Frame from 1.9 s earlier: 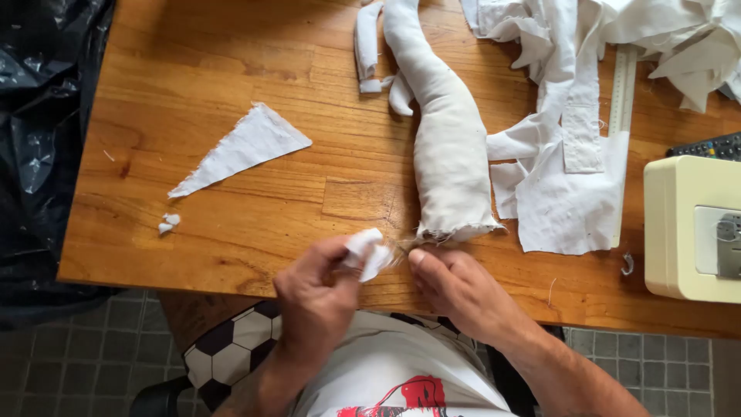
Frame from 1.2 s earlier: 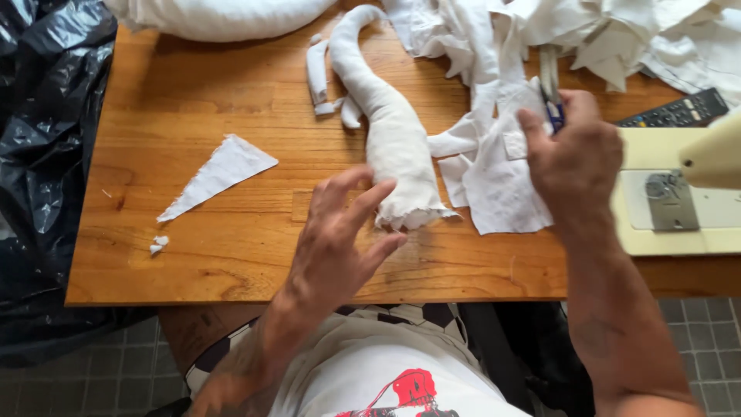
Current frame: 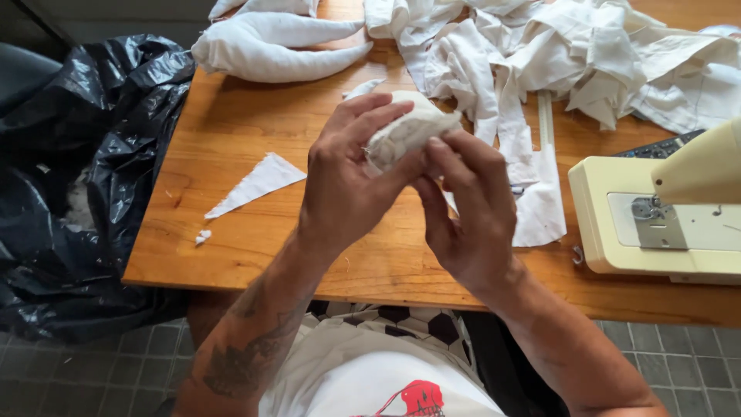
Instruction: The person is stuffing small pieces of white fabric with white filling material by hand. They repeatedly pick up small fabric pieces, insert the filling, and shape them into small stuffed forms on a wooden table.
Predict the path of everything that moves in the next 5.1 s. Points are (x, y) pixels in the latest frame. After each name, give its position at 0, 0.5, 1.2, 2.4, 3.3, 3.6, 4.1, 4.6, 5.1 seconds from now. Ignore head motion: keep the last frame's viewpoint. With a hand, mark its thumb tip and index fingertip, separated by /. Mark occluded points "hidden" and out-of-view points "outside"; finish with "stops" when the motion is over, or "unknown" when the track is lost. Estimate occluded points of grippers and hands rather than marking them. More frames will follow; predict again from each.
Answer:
large stuffed white fabric horn: (403, 130) (263, 129) (267, 233) (270, 225) stops
small white fabric horn sleeve: (362, 88) (362, 88) (362, 88) (362, 88) (362, 100) (358, 99) (333, 95) (330, 96) (307, 87)
clump of white filling: hidden hidden (351, 206) (419, 152) (399, 168) (390, 167) (369, 175) stops
left hand: (426, 152)/(410, 108) (366, 168)/(383, 127) (364, 233)/(344, 180) (372, 251)/(360, 193) (344, 123)/(344, 121) (344, 132)/(338, 133) (352, 137)/(345, 134) (343, 143)/(354, 131) (351, 145)/(355, 125)
right hand: (423, 174)/(434, 145) (404, 182)/(400, 148) (365, 217)/(358, 202) (423, 158)/(423, 145) (389, 190)/(393, 139) (392, 184)/(386, 156) (352, 149)/(356, 139) (367, 138)/(366, 131) (378, 161)/(366, 157)

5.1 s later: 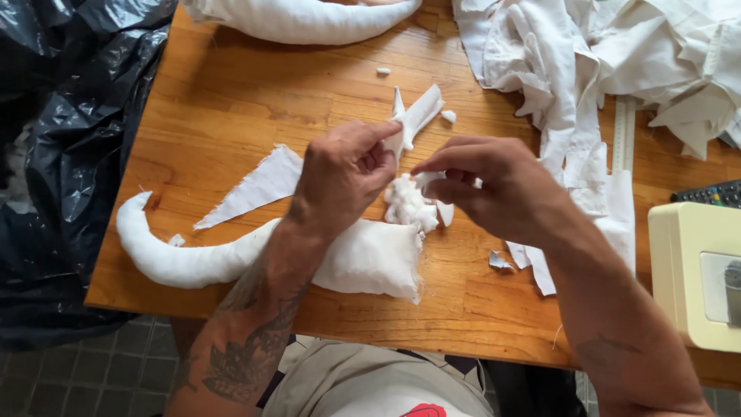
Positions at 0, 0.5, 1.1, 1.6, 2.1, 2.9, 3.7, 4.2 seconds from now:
small white fabric horn sleeve: (395, 130) (391, 139) (404, 137) (400, 141) (392, 139) (410, 138) (408, 129) (381, 120)
clump of white filling: (409, 203) (409, 203) (409, 203) (405, 202) (423, 175) (434, 205) stops
left hand: (391, 152)/(403, 128) (398, 160)/(417, 131) (407, 171)/(422, 139) (385, 151)/(386, 117) (386, 154)/(387, 133) (402, 173)/(387, 164) (403, 171)/(385, 163) (375, 121)/(388, 122)
right hand: (431, 186)/(418, 180) (396, 158)/(406, 140) (407, 152)/(413, 149) (393, 198)/(389, 188) (406, 162)/(412, 155) (412, 150)/(428, 140) (413, 140)/(410, 135) (398, 146)/(402, 143)

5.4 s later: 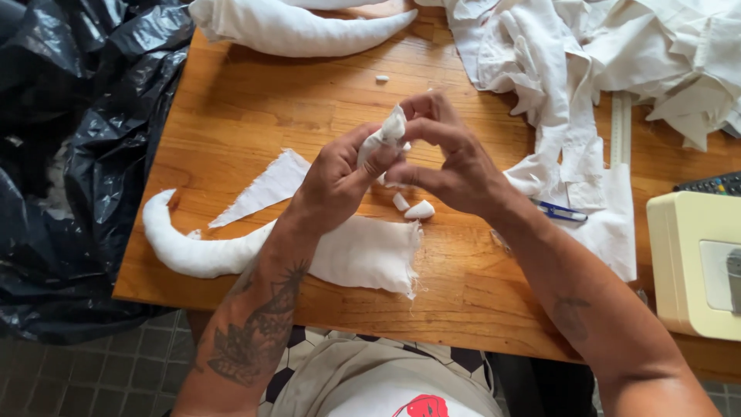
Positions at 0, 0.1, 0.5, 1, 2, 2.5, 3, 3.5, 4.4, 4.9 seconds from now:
small white fabric horn sleeve: (384, 136) (382, 142) (384, 144) (385, 138) (387, 146) (387, 146) (379, 132) (381, 149) (385, 149) (383, 165)
left hand: (391, 146)/(407, 142) (395, 154)/(410, 144) (404, 157)/(405, 120) (386, 140)/(404, 130) (397, 159)/(399, 135) (398, 160)/(401, 131) (378, 141)/(374, 126) (392, 145)/(391, 131) (381, 127)/(393, 136) (389, 145)/(399, 150)
right hand: (380, 178)/(388, 146) (379, 185)/(384, 155) (384, 164)/(400, 158) (397, 157)/(405, 150) (393, 149)/(385, 155) (391, 170)/(401, 159) (388, 151)/(395, 143) (385, 176)/(384, 154) (382, 168)/(388, 152) (372, 203)/(369, 195)

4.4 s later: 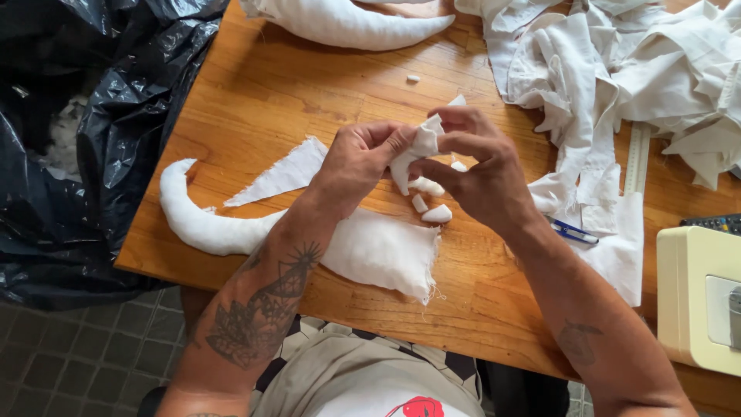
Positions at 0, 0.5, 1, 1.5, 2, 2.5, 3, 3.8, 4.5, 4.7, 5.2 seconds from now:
small white fabric horn sleeve: (416, 148) (413, 165) (448, 129) (448, 132) (442, 141) (434, 150) (430, 160) (421, 161) (435, 146) (457, 126) (418, 131)
left hand: (414, 127)/(423, 137) (422, 145)/(431, 152) (430, 157)/(425, 113) (428, 154)/(425, 119) (418, 147)/(425, 134) (420, 137)/(421, 136) (426, 140)/(427, 135) (421, 140)/(422, 147) (416, 122)/(429, 109) (443, 172)/(443, 115) (406, 125)/(405, 116)
right hand: (410, 167)/(419, 152) (396, 201)/(394, 192) (431, 140)/(433, 139) (422, 149)/(417, 136) (420, 158)/(432, 136) (405, 173)/(411, 151) (419, 176)/(420, 180) (395, 197)/(432, 185) (414, 183)/(412, 158) (442, 148)/(436, 133) (427, 145)/(423, 141)

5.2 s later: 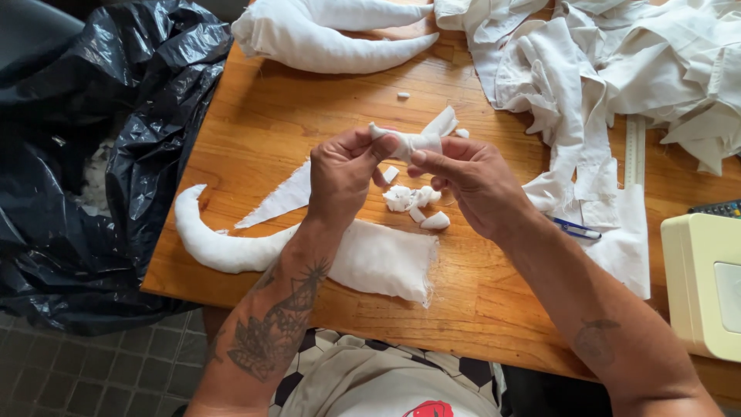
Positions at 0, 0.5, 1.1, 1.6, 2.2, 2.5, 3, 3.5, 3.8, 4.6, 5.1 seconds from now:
small white fabric horn sleeve: (405, 144) (407, 145) (404, 178) (398, 176) (405, 160) (404, 160) (399, 159) (398, 162) (400, 160) (403, 124) (418, 156)
left hand: (393, 139)/(393, 131) (396, 129)/(405, 134) (401, 146)/(406, 162) (414, 151)/(416, 160) (409, 152)/(416, 157) (411, 155)/(415, 162) (409, 148)/(418, 176) (414, 157)/(421, 151) (409, 154)/(403, 168) (398, 148)/(408, 135) (392, 146)/(402, 143)
right hand: (414, 156)/(411, 152) (401, 167)/(404, 161) (404, 163)/(407, 122) (417, 156)/(425, 156) (430, 150)/(437, 145) (418, 161)/(426, 150) (411, 171)/(432, 166) (418, 159)/(428, 166) (410, 164)/(416, 150) (420, 171)/(428, 165) (442, 213)/(445, 205)

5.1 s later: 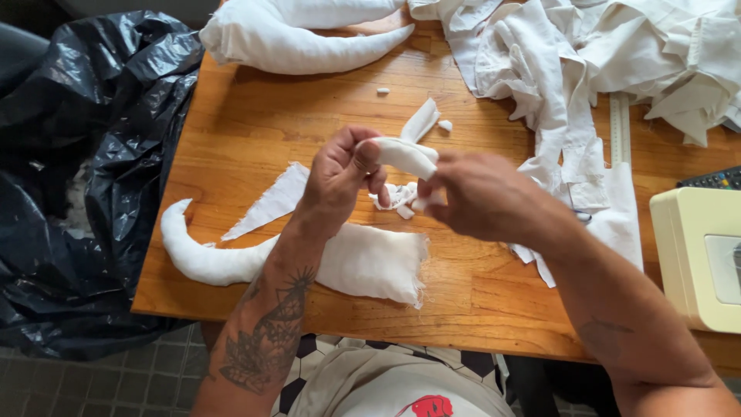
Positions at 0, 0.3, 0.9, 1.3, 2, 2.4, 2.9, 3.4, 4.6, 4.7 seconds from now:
small white fabric horn sleeve: (399, 154) (395, 144) (393, 145) (395, 144) (393, 159) (393, 157) (394, 172) (395, 170) (373, 165) (370, 163)
clump of white filling: (395, 195) (395, 195) (395, 195) (395, 195) (395, 195) (395, 195) (395, 195) (395, 195) (381, 214) (381, 210)
white foam chunk: (425, 204) (434, 148) (425, 165) (440, 143) hidden hidden hidden hidden hidden hidden
left hand: (372, 146)/(383, 142) (383, 162)/(372, 156) (373, 155)/(394, 148) (375, 155)/(395, 143) (385, 168)/(403, 162) (388, 171)/(408, 160) (391, 168)/(414, 162) (391, 165)/(412, 164) (396, 176)/(387, 145) (393, 175)/(382, 146)
right hand: (429, 209)/(432, 201) (426, 163)/(420, 139) (430, 178)/(408, 149) (427, 153)/(429, 128) (406, 163)/(416, 157) (385, 189)/(399, 158) (393, 197)/(397, 191) (386, 203)/(380, 193) (388, 219)/(363, 209) (397, 210)/(391, 210)

